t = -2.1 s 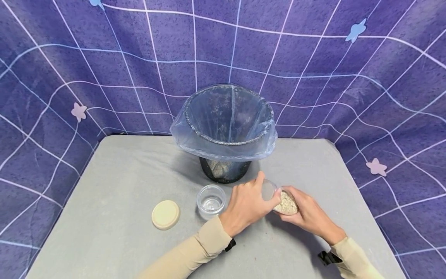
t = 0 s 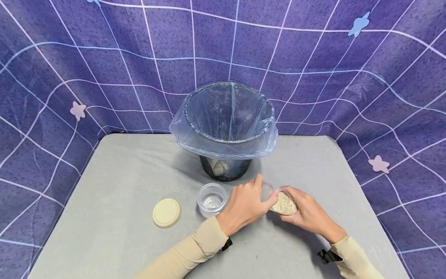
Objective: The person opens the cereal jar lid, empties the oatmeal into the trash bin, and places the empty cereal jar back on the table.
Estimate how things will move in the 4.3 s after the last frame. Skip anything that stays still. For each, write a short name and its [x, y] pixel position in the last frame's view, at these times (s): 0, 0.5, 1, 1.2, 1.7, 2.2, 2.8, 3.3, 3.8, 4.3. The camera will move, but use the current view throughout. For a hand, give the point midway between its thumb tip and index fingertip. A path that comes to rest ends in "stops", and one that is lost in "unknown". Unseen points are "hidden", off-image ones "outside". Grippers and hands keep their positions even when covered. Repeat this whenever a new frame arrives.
clear plastic oatmeal jar: [279, 201] [286, 205] [285, 209] [284, 209] [284, 209] [283, 202] [288, 209] [287, 211] [285, 206] [286, 206]
clear round jar lid: [265, 192] [269, 198] [270, 201] [270, 201] [270, 199] [269, 194] [271, 202] [271, 202] [270, 198] [270, 198]
left hand: [263, 191] [271, 197] [269, 201] [269, 201] [267, 199] [265, 193] [274, 203] [271, 203] [269, 197] [271, 199]
right hand: [274, 203] [275, 211] [274, 217] [274, 217] [273, 216] [275, 205] [279, 218] [277, 219] [274, 210] [274, 211]

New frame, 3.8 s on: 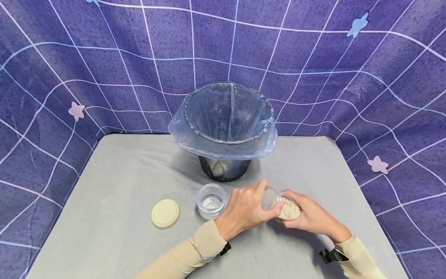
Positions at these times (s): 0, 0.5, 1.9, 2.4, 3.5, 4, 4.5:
clear plastic oatmeal jar: [284, 206] [285, 207] [285, 206] [285, 205] [289, 204] [301, 200] [302, 197]
clear round jar lid: [270, 198] [269, 198] [267, 198] [268, 197] [260, 193] [262, 201] [260, 209]
left hand: [269, 198] [271, 199] [267, 199] [266, 199] [264, 188] [262, 198] [261, 209]
right hand: [273, 211] [274, 212] [275, 210] [276, 208] [284, 207] [293, 204] [293, 201]

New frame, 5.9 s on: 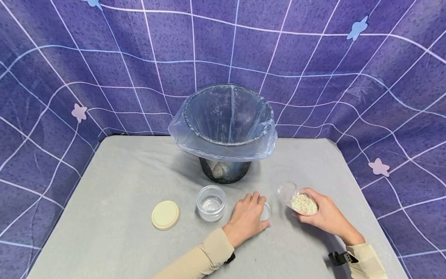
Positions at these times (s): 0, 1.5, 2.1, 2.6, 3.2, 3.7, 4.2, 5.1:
clear plastic oatmeal jar: [298, 200] [298, 200] [298, 199] [298, 197] [300, 194] [297, 191] [297, 189] [293, 190]
left hand: [261, 214] [261, 221] [252, 206] [221, 179] [186, 153] [175, 129] [177, 117] [181, 116]
right hand: [290, 205] [291, 204] [290, 203] [290, 202] [293, 199] [290, 195] [290, 193] [286, 194]

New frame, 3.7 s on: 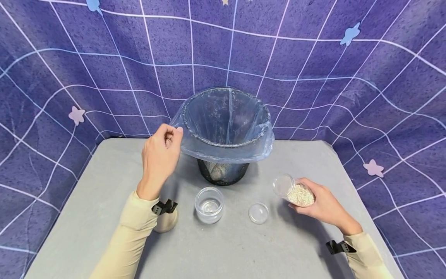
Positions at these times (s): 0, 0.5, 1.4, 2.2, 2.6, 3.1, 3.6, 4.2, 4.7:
clear plastic oatmeal jar: [294, 191] [294, 189] [290, 191] [287, 185] [289, 164] [288, 135] [279, 120] [268, 109] [266, 106]
left hand: [174, 131] [175, 119] [180, 118] stops
right hand: [288, 195] [287, 194] [283, 195] [282, 189] [284, 168] [283, 141] [276, 126] [269, 115] [267, 111]

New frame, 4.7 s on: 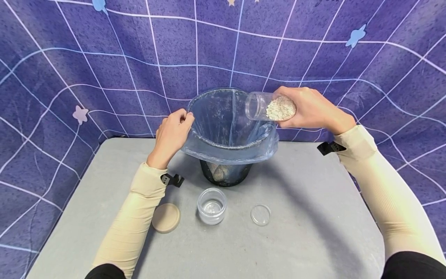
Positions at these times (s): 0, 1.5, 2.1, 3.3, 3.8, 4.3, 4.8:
clear plastic oatmeal jar: [270, 107] [253, 102] stops
right hand: [271, 113] [256, 105] [258, 106] stops

